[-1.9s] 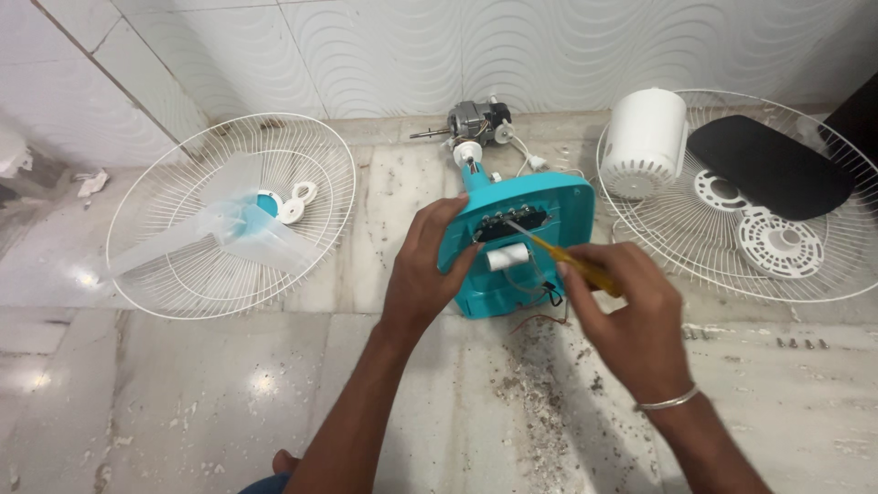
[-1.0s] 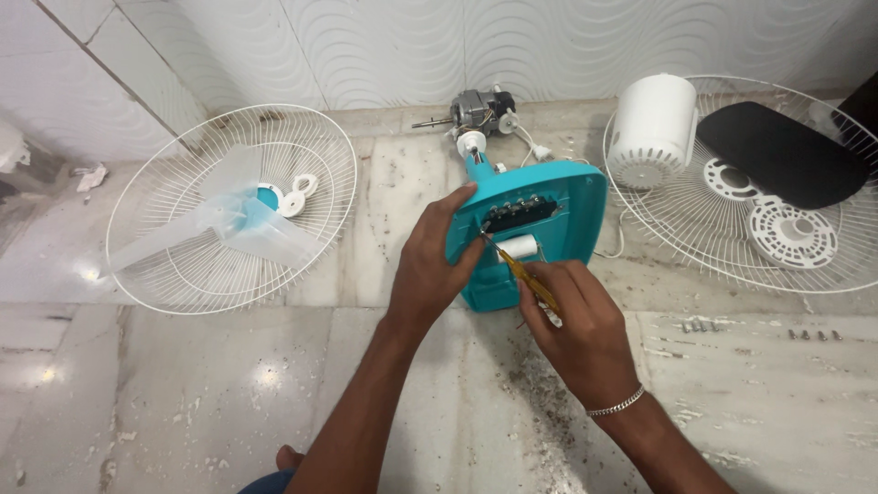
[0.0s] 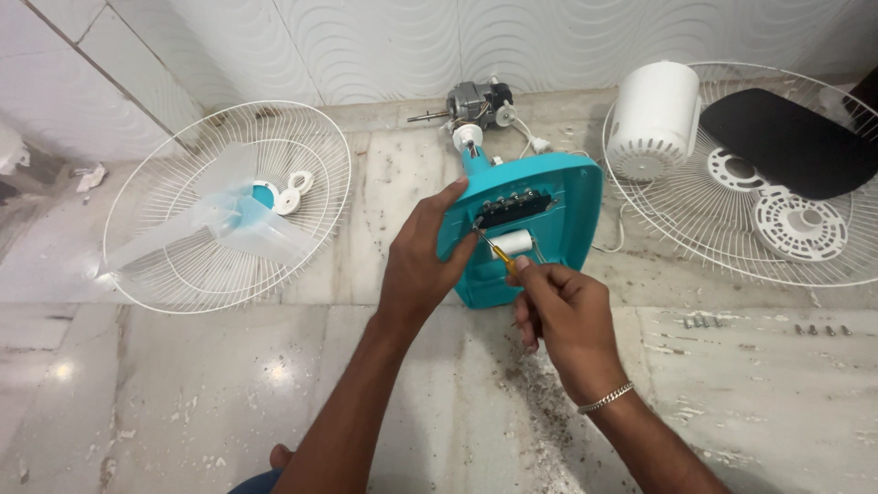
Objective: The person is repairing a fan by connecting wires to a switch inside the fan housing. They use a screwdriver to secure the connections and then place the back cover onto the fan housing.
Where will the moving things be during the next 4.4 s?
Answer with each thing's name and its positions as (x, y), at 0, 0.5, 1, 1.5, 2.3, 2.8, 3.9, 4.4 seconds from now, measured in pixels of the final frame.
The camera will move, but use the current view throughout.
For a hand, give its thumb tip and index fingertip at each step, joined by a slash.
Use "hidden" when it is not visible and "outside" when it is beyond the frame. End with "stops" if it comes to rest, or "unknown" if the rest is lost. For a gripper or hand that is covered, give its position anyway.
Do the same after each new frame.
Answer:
yellow screwdriver: (508, 261) (508, 264) (532, 266) (524, 270) (523, 270) (506, 269) (529, 263) (518, 270)
right hand: (524, 263)/(506, 288) (523, 268)/(512, 284) (528, 271)/(525, 261) (518, 279)/(522, 258) (513, 275)/(522, 258) (505, 282)/(512, 268) (518, 269)/(532, 255) (510, 278)/(519, 258)

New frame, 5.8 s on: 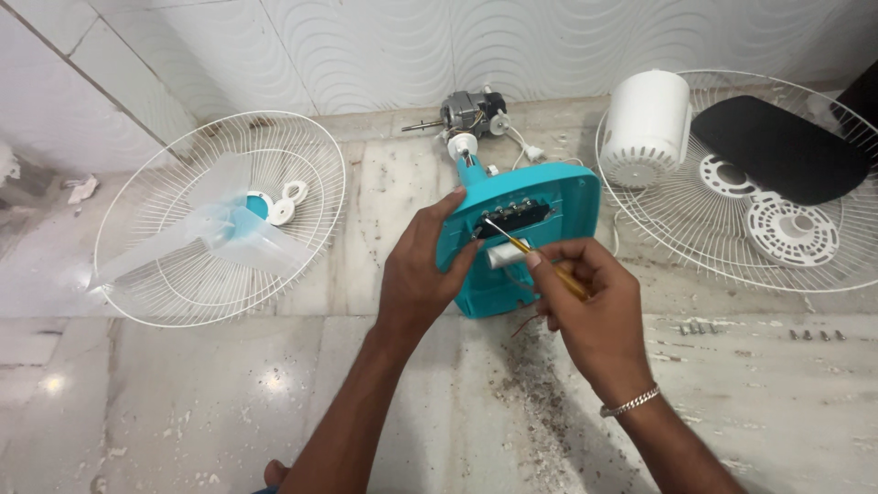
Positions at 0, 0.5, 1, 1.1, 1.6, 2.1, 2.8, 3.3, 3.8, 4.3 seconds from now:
yellow screwdriver: (538, 258) (522, 276) (509, 283) (509, 281) (499, 270) (525, 270) (521, 274) (519, 275) (515, 277) (501, 265)
right hand: (534, 264)/(537, 263) (514, 283)/(522, 264) (501, 293)/(512, 277) (502, 294)/(511, 277) (509, 273)/(507, 301) (514, 276)/(529, 261) (514, 281)/(526, 264) (509, 281)/(522, 262) (506, 284)/(520, 268) (513, 268)/(520, 288)

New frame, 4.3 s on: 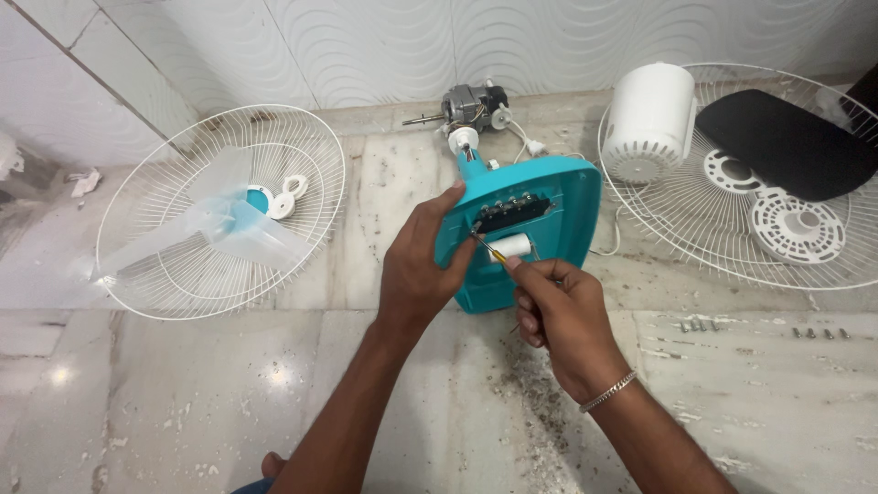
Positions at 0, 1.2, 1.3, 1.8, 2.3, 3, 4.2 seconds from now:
yellow screwdriver: (501, 258) (520, 265) (519, 265) (511, 270) (520, 250) (515, 272) (503, 258)
right hand: (513, 261)/(521, 282) (509, 271)/(517, 254) (509, 271)/(515, 252) (503, 278)/(514, 262) (532, 252)/(528, 269) (509, 281)/(514, 256) (511, 271)/(511, 272)

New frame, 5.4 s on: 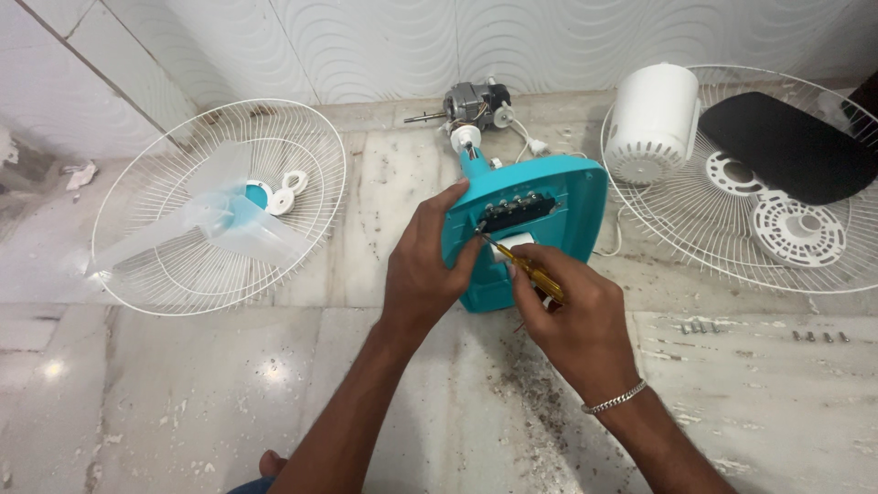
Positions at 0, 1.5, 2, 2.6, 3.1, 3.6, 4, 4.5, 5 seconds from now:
yellow screwdriver: (525, 268) (537, 262) (527, 271) (525, 273) (513, 272) (526, 274) (511, 258) (524, 272) (524, 272)
right hand: (515, 273)/(517, 248) (525, 261)/(531, 248) (515, 270)/(521, 250) (512, 275)/(518, 255) (502, 274)/(515, 266) (536, 259)/(531, 276) (521, 266)/(517, 269) (512, 270)/(520, 256) (512, 276)/(520, 259)

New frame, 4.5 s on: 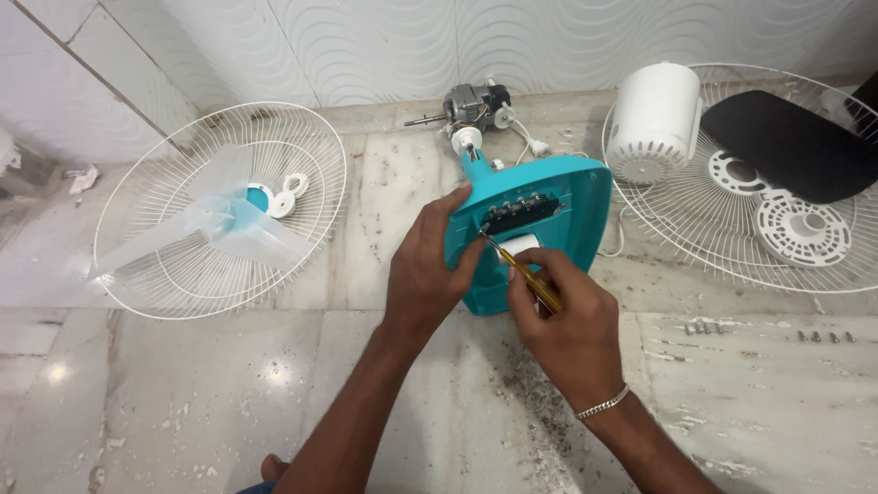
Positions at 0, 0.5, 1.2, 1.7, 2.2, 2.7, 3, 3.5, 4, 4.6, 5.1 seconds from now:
yellow screwdriver: (524, 274) (523, 275) (510, 275) (515, 279) (510, 261) (523, 271) (523, 271) (522, 273) (521, 270) (523, 271) (506, 266)
right hand: (512, 273)/(520, 258) (511, 279)/(520, 262) (504, 279)/(513, 269) (518, 260)/(501, 279) (523, 261)/(518, 277) (508, 273)/(523, 257) (512, 276)/(526, 261) (510, 275)/(525, 263) (511, 273)/(524, 260) (510, 272)/(523, 260) (496, 275)/(517, 275)

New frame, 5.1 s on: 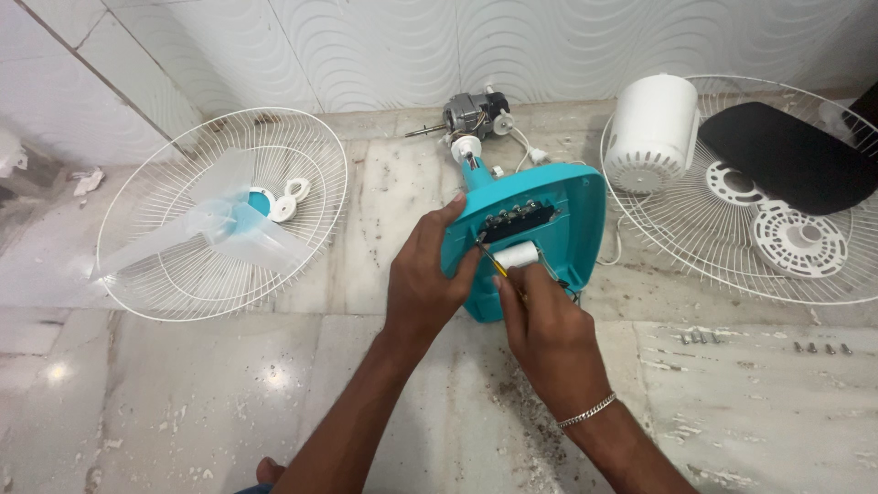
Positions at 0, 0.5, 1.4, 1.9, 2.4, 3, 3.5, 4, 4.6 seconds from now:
yellow screwdriver: (503, 274) (497, 270) (512, 277) (496, 272) (507, 286) (529, 283) (693, 316) (646, 393) hidden
left hand: (478, 248)/(460, 199) (477, 249)/(460, 198) (479, 254)/(457, 201) (477, 249)/(457, 201) (476, 247)/(457, 205) (483, 248)/(454, 203) (478, 241)/(448, 203) (466, 238)/(442, 208) (467, 242)/(446, 199)
right hand: (494, 283)/(514, 283) (506, 276)/(509, 289) (505, 281)/(510, 284) (494, 292)/(507, 284) (492, 285)/(502, 287) (515, 283)/(529, 275) (682, 323)/(694, 318) (636, 369)/(646, 362) (579, 317)/(600, 299)

